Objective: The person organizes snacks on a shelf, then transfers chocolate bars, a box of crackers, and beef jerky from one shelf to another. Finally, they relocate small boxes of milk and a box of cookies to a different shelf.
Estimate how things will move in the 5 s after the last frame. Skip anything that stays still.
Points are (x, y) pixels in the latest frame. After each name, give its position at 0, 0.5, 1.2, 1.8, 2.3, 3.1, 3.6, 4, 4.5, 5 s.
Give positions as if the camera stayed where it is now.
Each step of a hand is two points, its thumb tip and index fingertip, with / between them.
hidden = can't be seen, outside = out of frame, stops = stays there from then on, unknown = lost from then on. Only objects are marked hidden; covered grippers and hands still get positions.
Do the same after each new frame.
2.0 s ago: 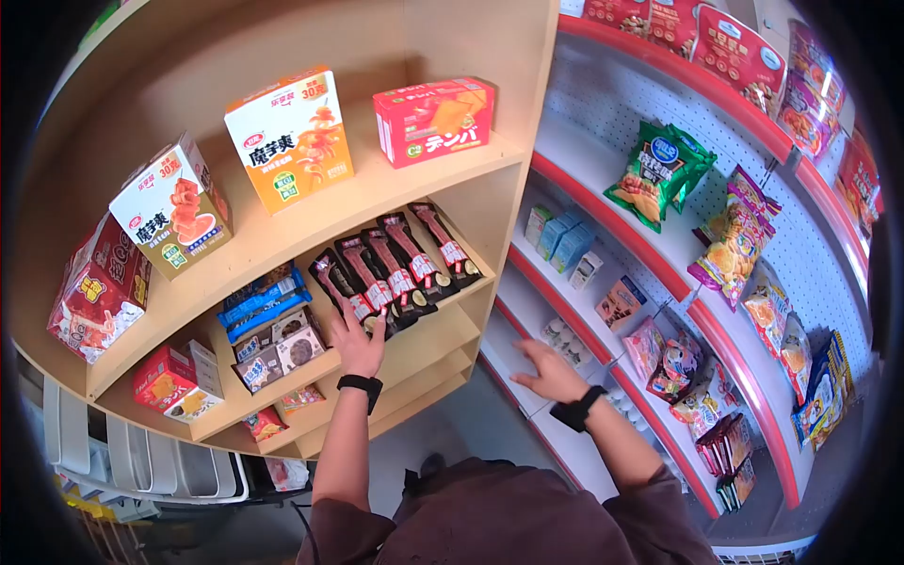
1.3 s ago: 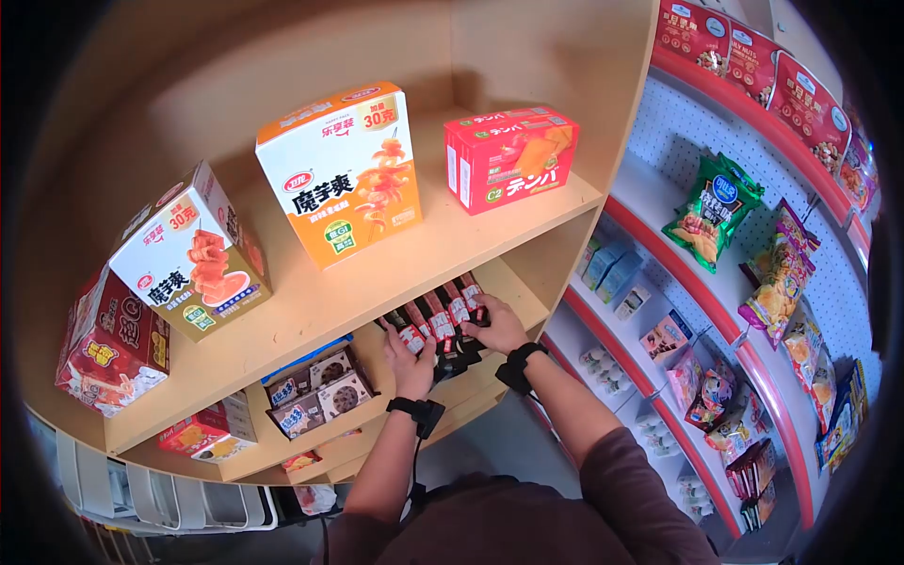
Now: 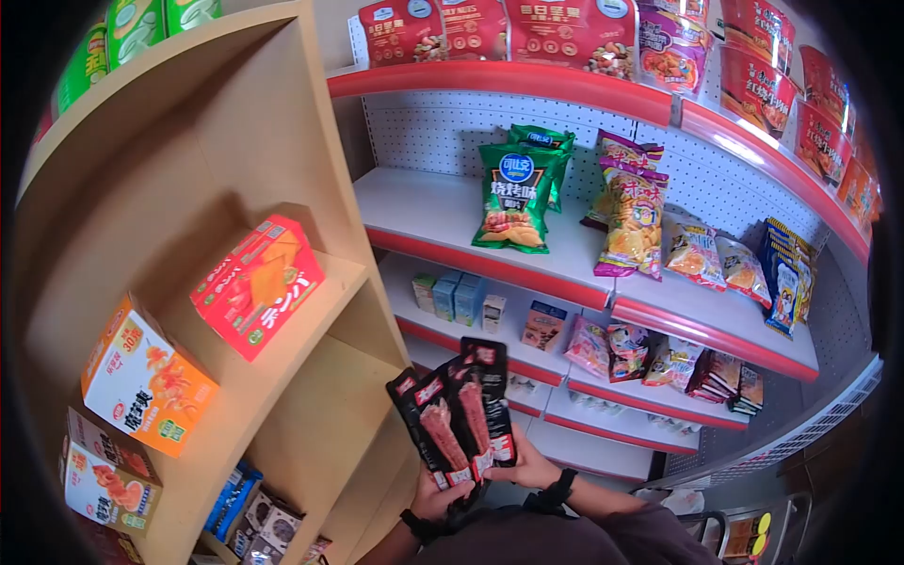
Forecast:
bunch of black jerky packs: (456, 414) (497, 296) (446, 214) (458, 204) (453, 202) (449, 193) stops
left hand: (470, 480)/(456, 449) (520, 375)/(505, 346) (421, 210)/(431, 206) (414, 204)/(407, 205) (428, 216)/(412, 205) (456, 223)/(427, 203) (468, 225)/(421, 205) (425, 197)/(412, 187) (428, 205)/(423, 198) (460, 216)/(431, 196)
right hand: (482, 473)/(486, 425) (556, 364)/(553, 283) (476, 208)/(460, 212) (483, 194)/(463, 197) (467, 198)/(455, 200) (457, 231)/(465, 211) (497, 268)/(494, 251) (497, 273)/(495, 261) stops

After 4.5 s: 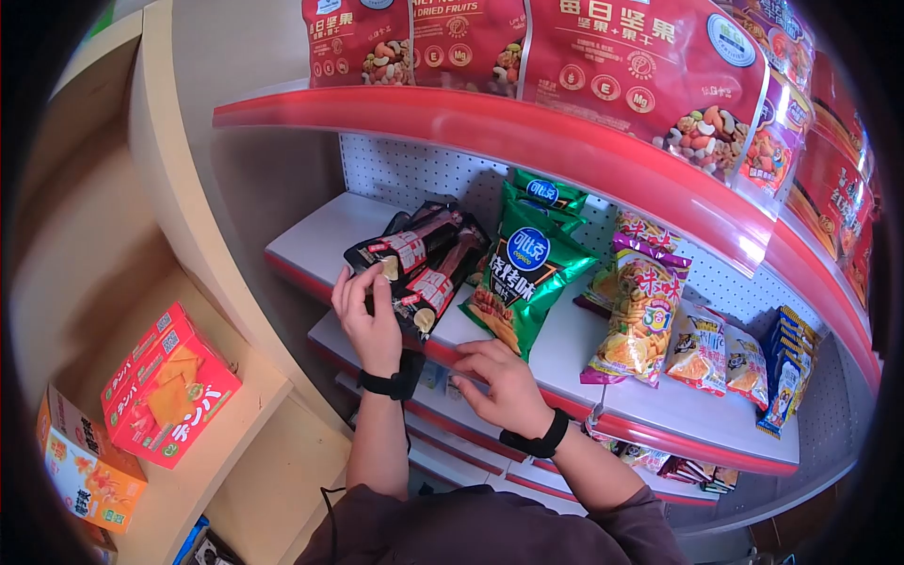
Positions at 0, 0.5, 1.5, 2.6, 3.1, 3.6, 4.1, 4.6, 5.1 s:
green chip bag: (521, 278) (521, 278) (521, 278) (521, 278) (521, 278) (521, 278) (521, 278) (540, 287) (544, 287)
left hand: (384, 279)/(380, 267) (425, 294)/(390, 265) (423, 289)/(387, 262) (460, 350)/(473, 341) (476, 362)/(483, 357) (496, 375)/(492, 363) (494, 367)/(487, 345) (535, 336)/(486, 276) (536, 334)/(501, 280)
right hand: (462, 381)/(462, 368) (460, 381)/(460, 369) (464, 380)/(464, 369) (474, 390)/(471, 379) (568, 494)/(567, 489) (568, 510)/(568, 509) outside (573, 539)/(569, 540) outside

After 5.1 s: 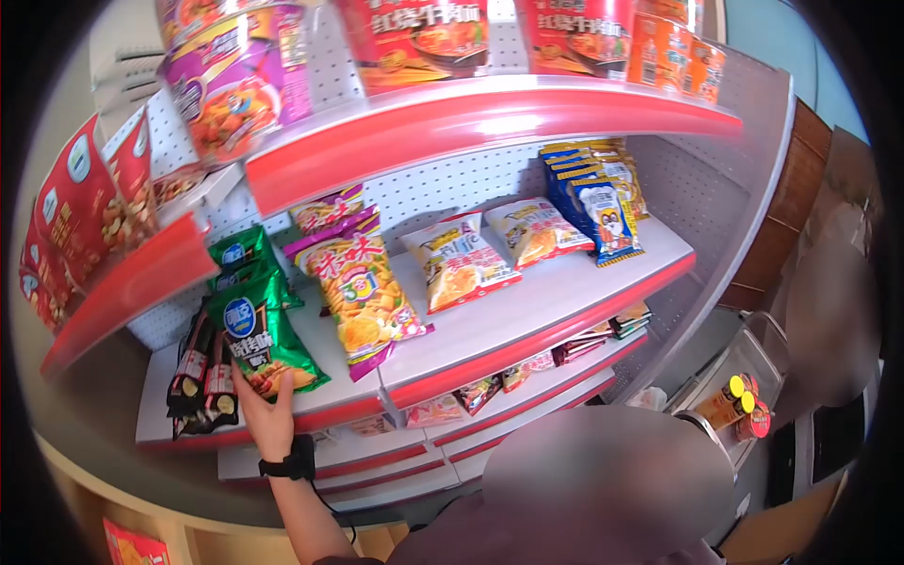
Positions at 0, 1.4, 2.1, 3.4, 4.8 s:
yellow and purple snack bag: (356, 294) (353, 290) (354, 291) (391, 294) (386, 311)
yellow and purple snack bag: (328, 223) (328, 223) (328, 223) (328, 223) (329, 263)
white and orange snack bag: (459, 261) (458, 255) (473, 242) (449, 255) (449, 255)
left hand: (285, 375)/(236, 356) (368, 348)/(318, 313) (366, 348)/(328, 310) (384, 369)/(371, 340) (388, 372)/(378, 343)
right hand: (572, 495)/(577, 499) (416, 304)/(403, 275) (440, 286)/(443, 258) (394, 316)/(386, 292) (332, 248)/(370, 212)

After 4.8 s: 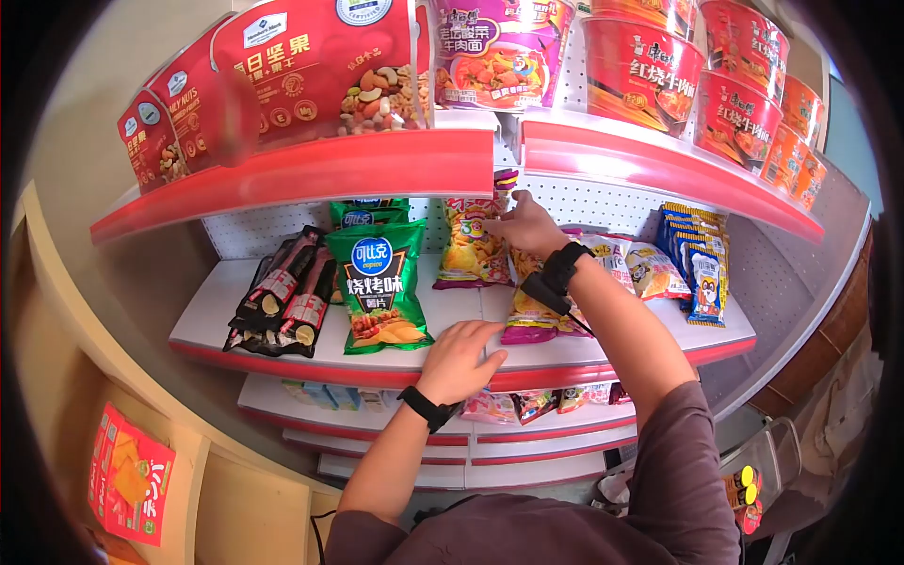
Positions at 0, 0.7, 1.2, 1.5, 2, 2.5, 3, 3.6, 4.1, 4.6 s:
right hand: (481, 225)/(517, 206) (483, 253)/(504, 226) (483, 213)/(510, 188) (484, 214)/(506, 181) (493, 211)/(503, 192) (503, 215)/(504, 197) (496, 231)/(506, 202) (524, 307)/(523, 277) (535, 339)/(534, 285) (541, 342)/(575, 284)

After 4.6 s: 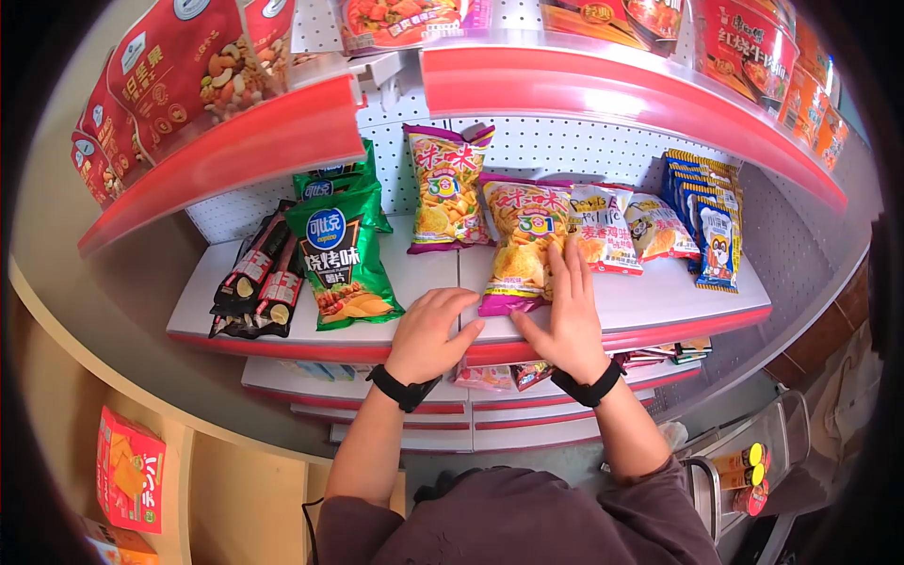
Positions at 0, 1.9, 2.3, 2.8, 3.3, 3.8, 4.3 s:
right hand: (520, 312)/(557, 244) (518, 313)/(531, 249) (518, 311)/(535, 246) unknown

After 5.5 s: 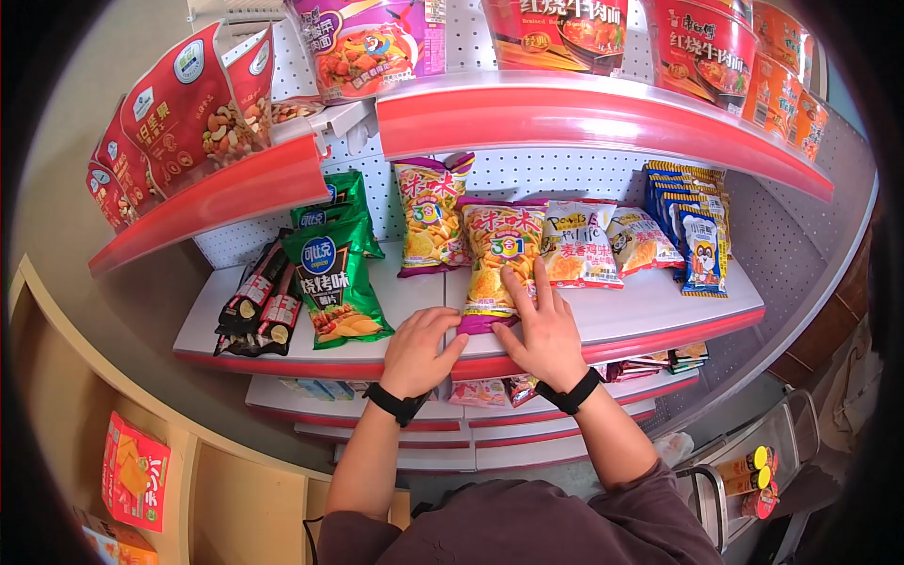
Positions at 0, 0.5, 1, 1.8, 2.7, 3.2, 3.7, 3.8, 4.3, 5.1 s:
left hand: (463, 338)/(457, 323) (462, 336)/(455, 320) (448, 328)/(452, 313) (447, 321)/(447, 312) (454, 332)/(450, 316) outside outside outside outside outside
right hand: (500, 325)/(511, 268) (502, 325)/(510, 269) (503, 325)/(516, 267) (647, 300)/(655, 277) (650, 303)/(650, 298) (646, 297)/(645, 293) (648, 311)/(646, 300) (610, 384)/(609, 379) (485, 416)/(474, 384) (474, 422)/(471, 385)

